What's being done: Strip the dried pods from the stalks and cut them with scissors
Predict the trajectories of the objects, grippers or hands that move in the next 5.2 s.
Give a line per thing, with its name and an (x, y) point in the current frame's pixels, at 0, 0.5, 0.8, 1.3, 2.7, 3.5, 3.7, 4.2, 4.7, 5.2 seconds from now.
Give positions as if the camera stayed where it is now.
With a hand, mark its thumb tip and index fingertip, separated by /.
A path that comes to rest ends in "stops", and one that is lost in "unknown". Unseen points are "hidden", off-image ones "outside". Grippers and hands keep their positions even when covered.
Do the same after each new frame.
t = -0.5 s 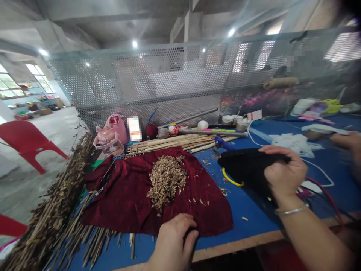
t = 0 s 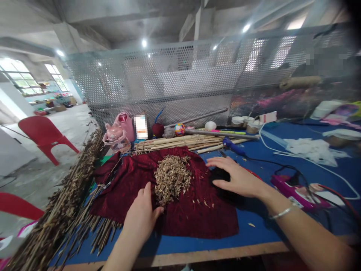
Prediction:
black cloth: (227, 185) (237, 192) (237, 192) (237, 192) (230, 180) (246, 181) stops
large maroon cloth: (166, 197) (168, 201) (172, 199) (172, 199) (175, 196) (179, 197) (175, 187) (169, 176) (170, 178) (170, 175)
pile of dried pod pieces: (172, 178) (179, 175) (184, 179) (178, 179) (178, 179) (178, 179) (179, 174) (181, 166) stops
left hand: (159, 205)/(154, 185) (177, 178)/(176, 165) (193, 179)/(183, 160) (141, 169)/(135, 170) (135, 163)/(133, 165) (152, 156)/(148, 156) (152, 153)/(151, 154) (158, 163)/(153, 163) (180, 228)/(177, 222) (151, 219)/(153, 215)
right hand: (214, 179)/(206, 167) (205, 161)/(199, 154) (210, 158)/(207, 152) (197, 161)/(199, 160) (236, 182)/(222, 179) (194, 150)/(196, 152) (199, 139)/(199, 141) (200, 193)/(200, 183) (199, 202)/(196, 197) (135, 199)/(138, 191)

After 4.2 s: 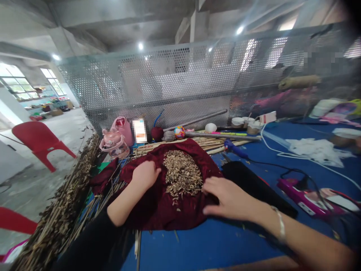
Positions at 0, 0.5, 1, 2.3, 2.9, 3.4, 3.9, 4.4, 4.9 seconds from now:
large maroon cloth: (172, 188) (171, 187) (172, 181) (181, 185) (179, 187) (178, 192) (179, 193) (181, 193) (181, 198)
pile of dried pod pieces: (183, 173) (182, 174) (182, 174) (182, 174) (181, 168) (180, 168) (183, 175) (183, 175) (188, 189)
left hand: (159, 170)/(153, 171) (185, 244)/(181, 236) (153, 235)/(155, 228) (100, 263)/(97, 256) (153, 189)/(150, 187) (142, 179)/(137, 179) (142, 156)/(142, 157) (155, 156)/(154, 154) (174, 153)/(177, 152)
right hand: (204, 203)/(205, 191) (204, 214)/(201, 209) (135, 211)/(138, 202) (149, 196)/(144, 198) (175, 187)/(171, 182) (176, 187)/(170, 180) (188, 154)/(189, 147) (188, 145)/(188, 145) (184, 167)/(179, 167)

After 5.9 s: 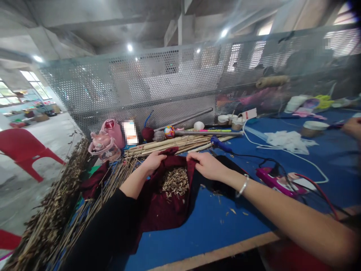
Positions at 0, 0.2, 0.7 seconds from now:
large maroon cloth: (168, 193) (164, 193) (163, 182)
pile of dried pod pieces: (175, 181) (168, 190) hidden
right hand: (196, 164)/(188, 166) (176, 155)/(171, 155) (181, 160)/(193, 148)

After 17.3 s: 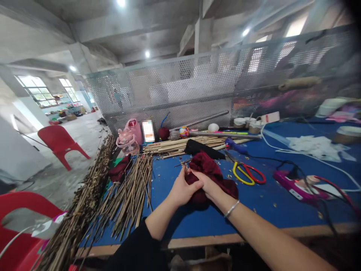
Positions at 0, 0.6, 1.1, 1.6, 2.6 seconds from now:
large maroon cloth: (206, 179) (206, 194) (199, 198) (185, 187) (184, 185)
left hand: (204, 183)/(190, 164) (206, 209)/(214, 201) (202, 188)/(208, 188) (184, 179)/(194, 176) (177, 169)/(189, 173)

